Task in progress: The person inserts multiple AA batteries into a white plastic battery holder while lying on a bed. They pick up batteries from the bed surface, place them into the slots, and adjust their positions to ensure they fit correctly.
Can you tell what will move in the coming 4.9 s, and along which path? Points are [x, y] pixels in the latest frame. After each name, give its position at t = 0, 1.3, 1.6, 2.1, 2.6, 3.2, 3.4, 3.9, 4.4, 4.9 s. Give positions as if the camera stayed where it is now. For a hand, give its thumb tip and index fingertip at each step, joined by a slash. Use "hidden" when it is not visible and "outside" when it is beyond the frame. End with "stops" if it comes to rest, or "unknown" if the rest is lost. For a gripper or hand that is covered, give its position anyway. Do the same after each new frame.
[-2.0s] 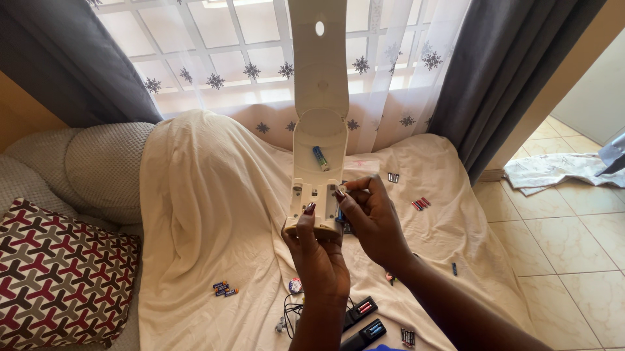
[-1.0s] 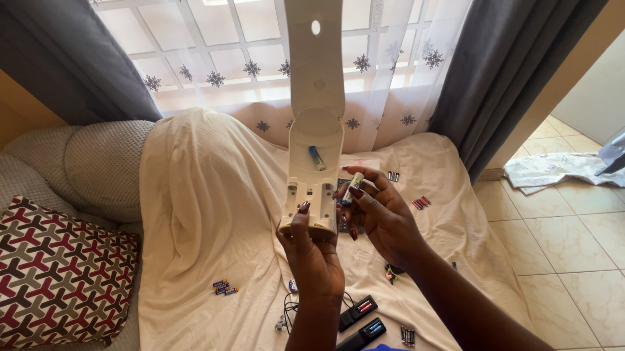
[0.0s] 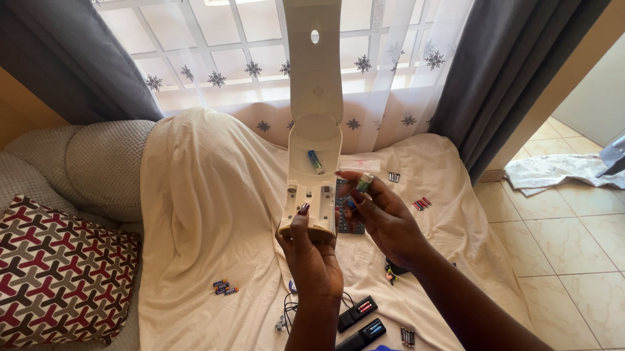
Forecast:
white plastic battery holder with hinged lid: [315, 145] [317, 142] [317, 142] [319, 142] [322, 144] [323, 145] [324, 143] [326, 145] [333, 148] [334, 148]
blue and green AA battery: [359, 190] [350, 197] [350, 198] [352, 197] [349, 199] [340, 204] [339, 205] [339, 208] stops
blue and green AA battery: [315, 162] [316, 156] [316, 155] [318, 157] [321, 158] [321, 161] [322, 159] [324, 161] [331, 163] [332, 163]
left hand: [301, 216]/[298, 211] [309, 216]/[293, 207] [308, 216]/[293, 207] [308, 218]/[296, 210] [312, 218]/[297, 208] [314, 218]/[297, 209] [315, 218]/[297, 208] [315, 221]/[300, 210] [323, 222]/[310, 217] [321, 222]/[308, 215]
right hand: [360, 194]/[342, 175] [356, 198]/[354, 182] [355, 198]/[354, 184] [357, 197]/[356, 182] [352, 199]/[354, 184] [338, 203]/[349, 189] [339, 203]/[349, 193] [339, 197]/[349, 201] [345, 186]/[359, 204] [344, 189]/[355, 197]

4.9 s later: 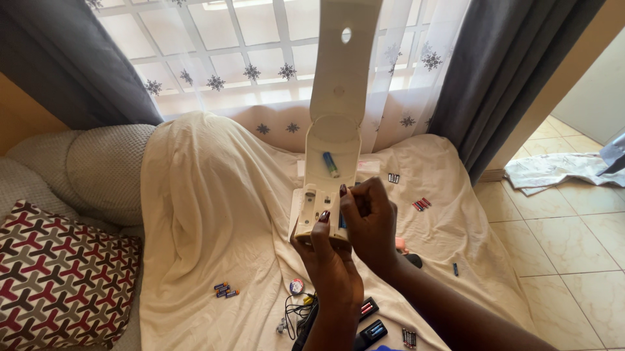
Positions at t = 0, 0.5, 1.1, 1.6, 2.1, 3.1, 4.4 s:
blue and green AA battery: [343, 212] [348, 203] [346, 203] [344, 205] [341, 206] [348, 206] [358, 210]
left hand: [322, 223]/[308, 217] [312, 216]/[306, 213] [318, 215]/[307, 211] [324, 217]/[308, 211] [323, 218]/[303, 208] [322, 217]/[310, 218] [337, 219]/[317, 213]
right hand: [343, 190]/[355, 198] [355, 191]/[355, 189] [349, 190]/[355, 184] [349, 192]/[356, 189] [341, 190]/[355, 188] [346, 185]/[330, 179] [340, 188]/[328, 192]

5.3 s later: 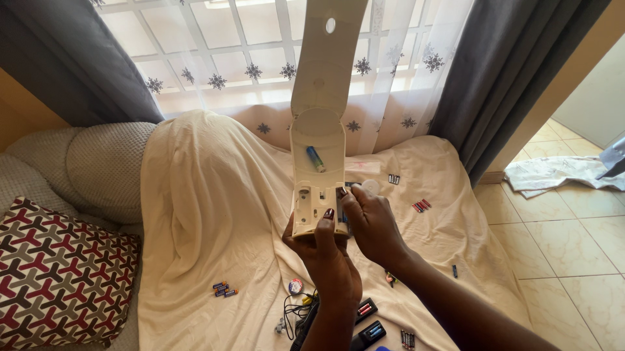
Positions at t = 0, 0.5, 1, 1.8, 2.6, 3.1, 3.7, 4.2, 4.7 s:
white plastic battery holder with hinged lid: [318, 144] [323, 145] [318, 146] [318, 143] [319, 142] [336, 143] [348, 146] [337, 146] [328, 145]
blue and green AA battery: [343, 207] [344, 206] [351, 203] [341, 206] [341, 205] [353, 202] [361, 204] [353, 204] [347, 204]
blue and green AA battery: [315, 159] [320, 159] [316, 159] [316, 156] [316, 156] [336, 155] [350, 160] [338, 160] [325, 159]
left hand: [326, 221]/[300, 211] [327, 219]/[304, 210] [323, 219]/[301, 213] [325, 221]/[301, 211] [324, 220]/[297, 208] [327, 214]/[316, 210] [330, 215]/[327, 212] [326, 216]/[317, 214] [329, 215]/[304, 207]
right hand: [347, 192]/[348, 205] [349, 192]/[351, 207] [350, 185]/[353, 201] [345, 193]/[349, 205] [346, 189]/[342, 204] [359, 189]/[338, 186] [357, 188]/[337, 190] [351, 185]/[335, 187] [348, 182]/[350, 198]

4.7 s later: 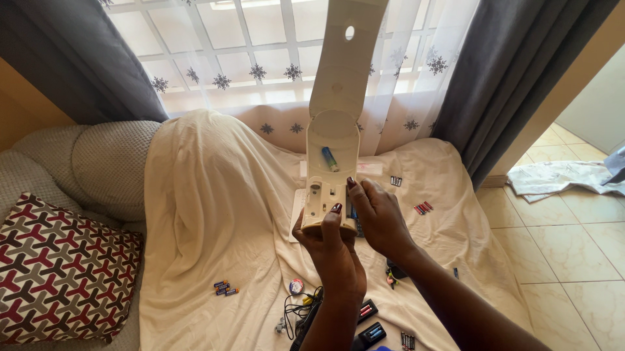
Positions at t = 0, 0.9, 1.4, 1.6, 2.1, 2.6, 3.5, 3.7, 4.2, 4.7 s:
blue and green AA battery: [352, 205] [353, 197] [350, 202] [348, 202] [348, 199] [341, 199] [348, 204] [346, 203] [353, 204] [352, 205]
left hand: [334, 215]/[309, 206] [333, 214]/[307, 206] [334, 214]/[305, 206] [335, 214]/[304, 206] [330, 214]/[309, 206] [318, 209]/[323, 199] [328, 215]/[321, 212] [325, 215]/[318, 214] [336, 216]/[325, 213] [335, 216]/[322, 215]
right hand: [353, 183]/[354, 199] [359, 176]/[352, 191] [348, 180]/[353, 190] [344, 184]/[351, 195] [351, 180]/[346, 200] [403, 175]/[398, 202] [352, 191]/[341, 202] [354, 192]/[340, 200] [352, 189]/[340, 193] [354, 191]/[341, 199]

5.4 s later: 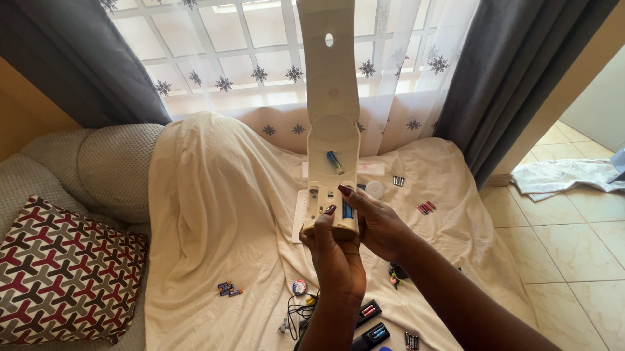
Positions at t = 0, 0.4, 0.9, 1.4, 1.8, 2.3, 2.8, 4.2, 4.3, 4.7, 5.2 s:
right hand: [350, 187]/[331, 191] [359, 190]/[337, 191] [353, 193]/[334, 198] [352, 195]/[331, 196] [352, 195]/[333, 197] [354, 194]/[332, 197] [347, 200]/[334, 199] [349, 154]/[353, 141] [339, 157]/[345, 143] [331, 165]/[334, 162] [326, 169]/[329, 153]

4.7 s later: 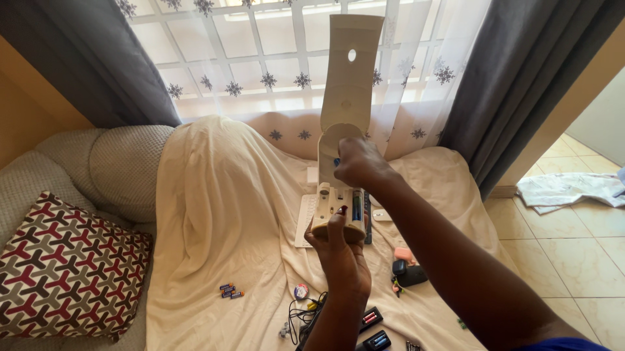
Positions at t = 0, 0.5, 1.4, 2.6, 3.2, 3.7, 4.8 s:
white plastic battery holder with hinged lid: [342, 156] [345, 158] [328, 156] [347, 154] [343, 161] [316, 174] [276, 203]
blue and green AA battery: [356, 206] [359, 209] [340, 202] [366, 202] [389, 202] [379, 201] [345, 174]
blue and green AA battery: [339, 167] [334, 168] [355, 186] hidden hidden [404, 205] [372, 182]
left hand: [340, 215]/[325, 221] [342, 217]/[327, 221] [318, 213]/[314, 212] [350, 211]/[328, 195] [325, 188]/[354, 180] [324, 193]/[325, 179] [328, 201]/[297, 194]
right hand: [342, 171]/[346, 168] [338, 174]/[341, 158] [349, 191]/[345, 172] [350, 229]/[353, 182] [381, 232]/[367, 187] [393, 232]/[372, 183] [377, 187]/[369, 174]

